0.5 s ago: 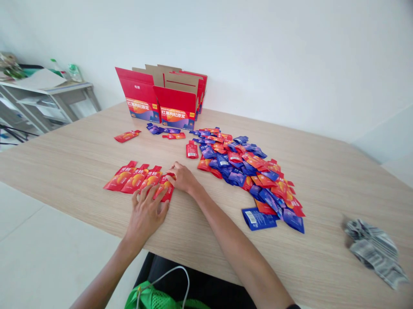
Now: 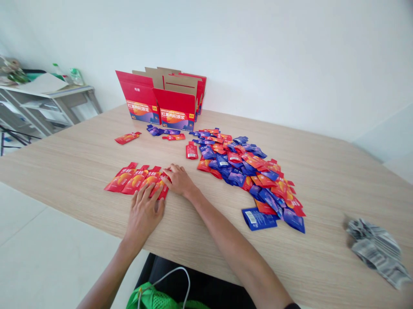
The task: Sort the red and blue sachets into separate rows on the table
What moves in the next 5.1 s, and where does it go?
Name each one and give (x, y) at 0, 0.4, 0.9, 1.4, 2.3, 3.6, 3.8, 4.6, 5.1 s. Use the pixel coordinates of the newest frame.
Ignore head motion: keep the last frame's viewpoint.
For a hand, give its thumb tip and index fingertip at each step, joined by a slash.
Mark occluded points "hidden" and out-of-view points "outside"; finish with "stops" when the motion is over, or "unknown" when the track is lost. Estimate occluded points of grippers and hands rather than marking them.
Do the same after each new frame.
red sachet: (235, 158) (235, 158) (236, 158) (225, 148) (201, 199) (200, 198) (192, 198) (181, 189) (174, 184)
left hand: (161, 198)/(162, 189) (161, 197)/(163, 187) (165, 199)/(165, 185) (183, 200)/(187, 188) (206, 203)/(196, 195) (201, 208)/(196, 208) (187, 211)/(181, 198) (185, 205)/(190, 199) (176, 200)/(180, 193)
right hand: (162, 178)/(162, 172) (185, 158)/(183, 154) (235, 160)/(232, 158) (236, 149)/(230, 151) (203, 184)/(199, 181) (200, 175)/(201, 177) (191, 179)/(193, 176) (180, 176)/(181, 176) (174, 172)/(175, 172)

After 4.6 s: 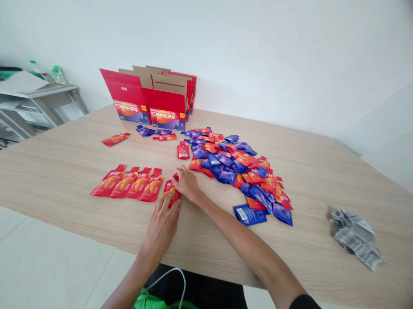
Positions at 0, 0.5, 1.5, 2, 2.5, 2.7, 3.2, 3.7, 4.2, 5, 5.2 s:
red sachet: (245, 159) (245, 159) (243, 155) (244, 157) (202, 185) (186, 203) (195, 215) (209, 213) (198, 208) (185, 192) (183, 194)
left hand: (176, 206)/(182, 200) (167, 202)/(171, 194) (171, 203)/(174, 195) (170, 203)/(174, 194) (190, 212)/(191, 198) (196, 214)/(196, 213) (202, 226)/(196, 228) (203, 220)/(208, 221) (198, 214)/(193, 216) (182, 212)/(186, 202) (177, 208)/(181, 200)
right hand: (171, 177)/(173, 177) (165, 173)/(167, 174) (239, 155)/(239, 153) (250, 156)/(250, 159) (211, 179)/(207, 184) (194, 200)/(193, 203) (197, 187)/(198, 193) (210, 185)/(203, 191) (196, 186)/(196, 192) (181, 178)/(181, 175) (179, 177)/(178, 175)

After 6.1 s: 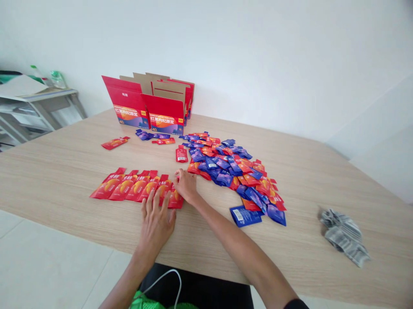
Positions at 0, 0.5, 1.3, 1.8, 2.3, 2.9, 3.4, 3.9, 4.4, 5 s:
red sachet: hidden hidden (245, 166) (245, 166) (249, 165) (178, 215) (178, 229) (140, 202) (118, 184) (116, 185)
left hand: (170, 207)/(169, 194) (166, 207)/(166, 195) (165, 208)/(167, 195) (166, 208)/(169, 192) (168, 210)/(171, 195) (183, 221)/(175, 204) (181, 233)/(173, 220) (144, 206)/(135, 199) (122, 193)/(112, 181) (120, 194)/(113, 186)
right hand: (178, 178)/(176, 174) (174, 176)/(171, 174) (192, 170)/(188, 168) (238, 167)/(243, 164) (242, 169)/(244, 165) (179, 241)/(179, 201) (183, 198)/(179, 196) (143, 183)/(145, 182) (125, 168)/(127, 167) (124, 169)/(126, 171)

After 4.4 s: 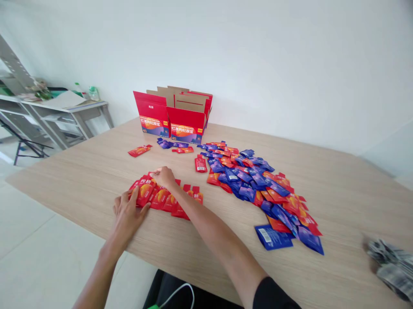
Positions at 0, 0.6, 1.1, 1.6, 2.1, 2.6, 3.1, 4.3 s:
blue sachet: (273, 237) (273, 237) (273, 237) (273, 237) (262, 208) (264, 198) (258, 199) (258, 199)
blue sachet: hidden hidden hidden hidden hidden (281, 198) (294, 200) (298, 237)
pile of red and blue sachets: (256, 180) (256, 180) (256, 180) (256, 180) (255, 175) (254, 171) stops
left hand: (147, 200)/(138, 187) (146, 201)/(139, 192) (152, 206)/(148, 190) (236, 260)/(258, 248) (255, 230)/(263, 219) (255, 211)/(262, 207) (252, 221)/(265, 212) (299, 257)/(305, 248)
right hand: (150, 175)/(151, 174) (149, 176)/(149, 178) (196, 190)/(194, 185) (285, 239)/(296, 215) (266, 213)/(277, 197) (276, 203)/(275, 193) (302, 205)/(297, 202) (312, 220)/(294, 217)

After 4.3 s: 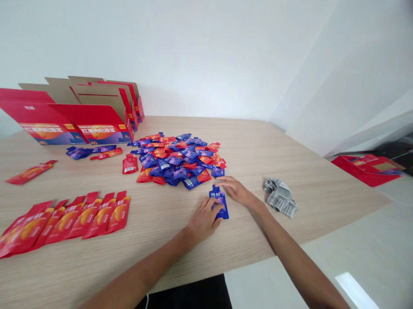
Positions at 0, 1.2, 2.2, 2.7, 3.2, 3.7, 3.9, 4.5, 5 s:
blue sachet: (219, 203) (220, 205) (220, 204) (218, 202) (218, 203) (221, 211) (221, 211) (218, 203) (218, 202)
blue sachet: (217, 172) (217, 172) (237, 189) (230, 203) (225, 202) stops
blue sachet: hidden hidden hidden hidden hidden (181, 172) (183, 172) (247, 183) (246, 196)
left hand: (220, 219)/(224, 210) (223, 221)/(225, 206) (222, 219)/(222, 202) (222, 219)/(227, 203) (223, 219)/(226, 202) (224, 220)/(219, 204) (224, 220)/(219, 203) (223, 220)/(223, 199) (223, 221)/(230, 207)
right hand: (225, 185)/(217, 187) (220, 166)/(225, 169) (241, 189)/(248, 196) (236, 202)/(244, 211) (214, 177)/(214, 179) (180, 178)/(179, 174) (183, 174)/(182, 174) (254, 189)/(258, 189) (256, 204)/(255, 201)

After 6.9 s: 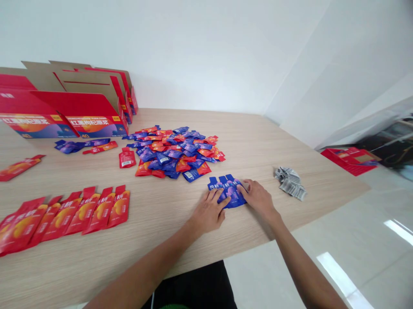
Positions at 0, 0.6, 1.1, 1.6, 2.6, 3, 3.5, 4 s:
blue sachet: (206, 153) (206, 153) (221, 151) (254, 181) (248, 188) stops
right hand: (240, 185)/(243, 182) (203, 144)/(204, 145) (220, 149)/(223, 153) (254, 180)/(257, 184) (248, 188)/(248, 187) (243, 179)/(240, 175) (249, 180)/(243, 178) (249, 176)/(244, 172)

